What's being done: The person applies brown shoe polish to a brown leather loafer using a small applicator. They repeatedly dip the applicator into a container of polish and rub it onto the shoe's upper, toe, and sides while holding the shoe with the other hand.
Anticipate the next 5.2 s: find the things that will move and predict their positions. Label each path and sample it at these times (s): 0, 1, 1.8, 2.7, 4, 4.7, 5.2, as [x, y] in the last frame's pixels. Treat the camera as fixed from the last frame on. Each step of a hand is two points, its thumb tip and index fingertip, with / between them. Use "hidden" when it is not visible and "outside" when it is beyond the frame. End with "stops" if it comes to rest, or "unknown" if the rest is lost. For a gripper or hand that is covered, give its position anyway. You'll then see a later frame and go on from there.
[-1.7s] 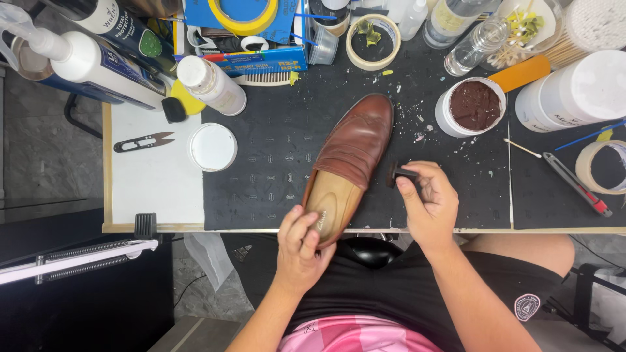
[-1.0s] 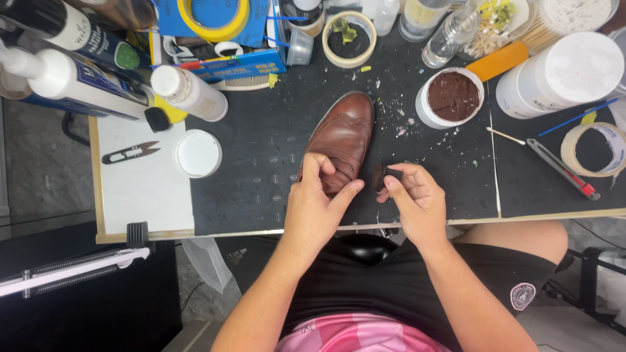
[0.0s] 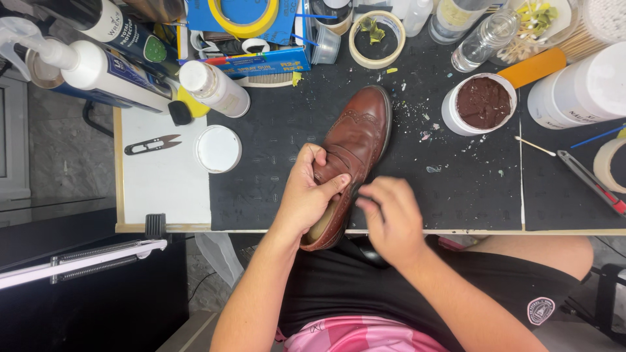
brown leather loafer: [345, 166] [349, 166] [346, 165] [359, 171] [354, 171] [352, 174] [346, 174]
small black polish applicator: [361, 193] [365, 188] [396, 124] [402, 170] [405, 166] [425, 146] [416, 151]
left hand: [349, 175]/[325, 163] [352, 174]/[330, 164] [347, 165]/[328, 162] [377, 176]/[361, 178] [360, 175]/[348, 172] [350, 166]/[335, 157] [364, 180]/[346, 165]
right hand: [361, 199]/[366, 189] [365, 195]/[369, 184] [395, 123]/[403, 121] [396, 166]/[401, 162] [402, 167]/[406, 159] [423, 146]/[429, 136] [433, 156]/[420, 142]

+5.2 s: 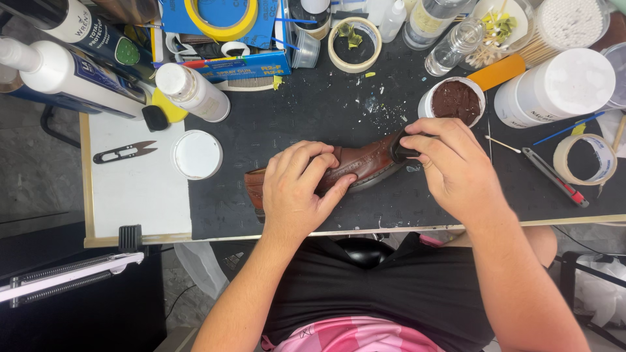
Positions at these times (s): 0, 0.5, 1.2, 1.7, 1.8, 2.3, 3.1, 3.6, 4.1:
small black polish applicator: [403, 150] [394, 154] [366, 173] [370, 172] [377, 167] [413, 141] [467, 103] [458, 106] [474, 103]
left hand: [352, 179]/[334, 165] [359, 176]/[337, 163] [353, 169]/[340, 158] [352, 168]/[341, 158] [351, 167]/[342, 158] [351, 165]/[341, 158] [347, 177]/[378, 158] [344, 181]/[379, 157] [340, 178]/[373, 154]
right hand: [419, 154]/[407, 140] [400, 173]/[398, 151] [376, 195]/[370, 179] [382, 194]/[375, 177] [405, 167]/[400, 152] [413, 153]/[406, 139] [472, 111]/[471, 94] [468, 112]/[460, 96] [481, 106]/[474, 90]

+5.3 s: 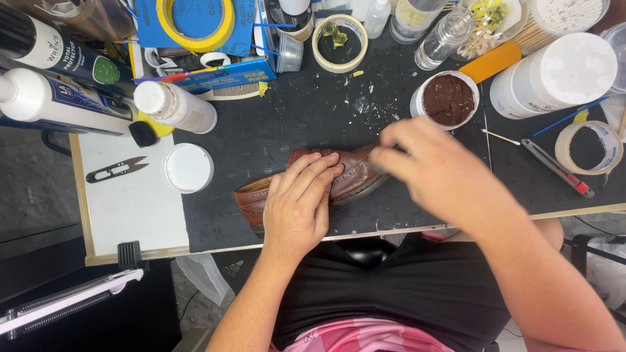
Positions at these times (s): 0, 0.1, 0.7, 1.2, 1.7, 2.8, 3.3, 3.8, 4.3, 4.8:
brown leather loafer: [323, 184] [324, 183] [325, 184] [323, 183] [319, 184] [330, 201] [329, 202] [333, 199] [324, 199] [322, 197]
small black polish applicator: [393, 155] [386, 159] [393, 154] [398, 149] [383, 158] [332, 165] [339, 211] [332, 182] [338, 150] [315, 240]
left hand: [330, 186]/[339, 166] [337, 195]/[339, 167] [349, 206]/[337, 164] [348, 208]/[340, 164] [345, 206]/[334, 164] [331, 205]/[310, 228] [311, 214]/[308, 225] [338, 237]/[314, 224] [313, 229]/[297, 211] [288, 197]/[306, 207]
right hand: [405, 173]/[376, 157] [406, 163]/[383, 148] [384, 186]/[362, 174] [418, 153]/[400, 140] [397, 160]/[383, 149] [339, 190]/[330, 175] [346, 234]/[337, 218] [338, 198]/[331, 176] [335, 161]/[338, 136] [312, 257]/[317, 238]

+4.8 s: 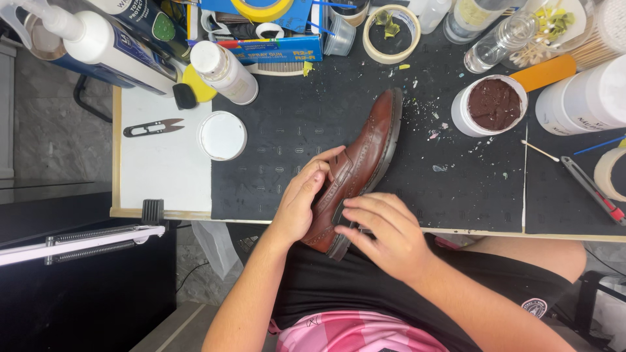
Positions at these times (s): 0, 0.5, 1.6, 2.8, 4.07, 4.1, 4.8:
brown leather loafer: [354, 176] [351, 172] [392, 160] [377, 173] [392, 166] stops
small black polish applicator: [343, 215] [338, 226] [473, 175] [499, 93] [505, 98] [503, 98] [458, 170]
left hand: [321, 171]/[335, 185] [336, 178]/[344, 192] [406, 237]/[409, 201] [372, 191]/[386, 181] [383, 215]/[392, 184] [383, 216]/[392, 185] [393, 220]/[396, 176]
right hand: [338, 232]/[347, 213] [334, 242]/[343, 226] [499, 175]/[495, 165] [497, 103]/[507, 84] [503, 108]/[514, 93] [502, 108]/[512, 93] [460, 175]/[469, 158]

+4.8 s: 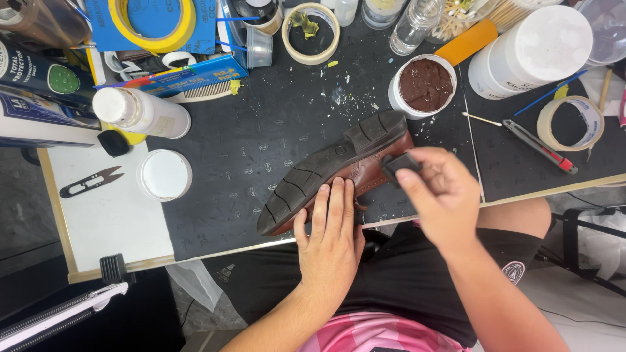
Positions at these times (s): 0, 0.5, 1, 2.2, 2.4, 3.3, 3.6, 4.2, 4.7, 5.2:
small black polish applicator: [401, 167] [372, 174] [369, 175] [349, 193] [398, 162] [404, 163] [380, 168] [402, 166] [375, 174] [373, 175]
left hand: [356, 226]/[345, 184] [359, 229]/[347, 189] [341, 219]/[341, 185] [340, 225]/[317, 180] [340, 228]/[319, 160] [363, 238]/[324, 145] [363, 225]/[330, 147] [351, 191]/[324, 151] [357, 177]/[331, 146] [346, 185]/[330, 148]
right hand: [403, 172]/[409, 153] [372, 180]/[381, 168] [363, 182]/[373, 170] [368, 196]/[354, 188] [412, 169]/[401, 160] [416, 167]/[409, 164] [394, 172]/[387, 168] [396, 171]/[410, 167] [370, 180]/[381, 175] [380, 183]/[376, 176]

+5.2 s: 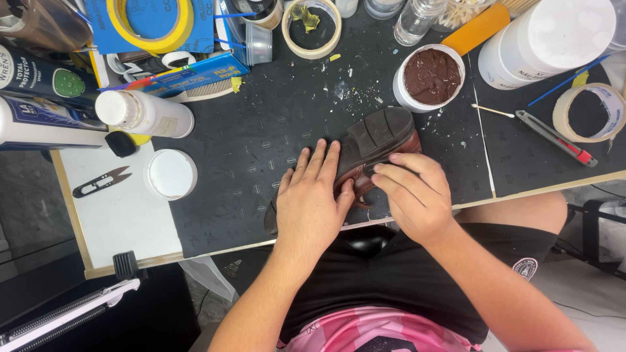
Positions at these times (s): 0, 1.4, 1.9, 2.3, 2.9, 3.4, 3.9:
small black polish applicator: [375, 170] [377, 171] [328, 215] [370, 188] [401, 162] [421, 158] [422, 150]
left hand: [348, 181]/[331, 143] [339, 210]/[325, 151] [283, 209]/[326, 168] [289, 204]/[327, 166] [306, 201]/[324, 166] [326, 194]/[326, 165] [331, 196]/[327, 162]
right hand: [382, 178]/[377, 172] [381, 176]/[380, 169] [330, 218]/[340, 207] [361, 189]/[372, 185] [398, 164]/[409, 163] [417, 160]/[429, 160] [416, 153]/[433, 149]

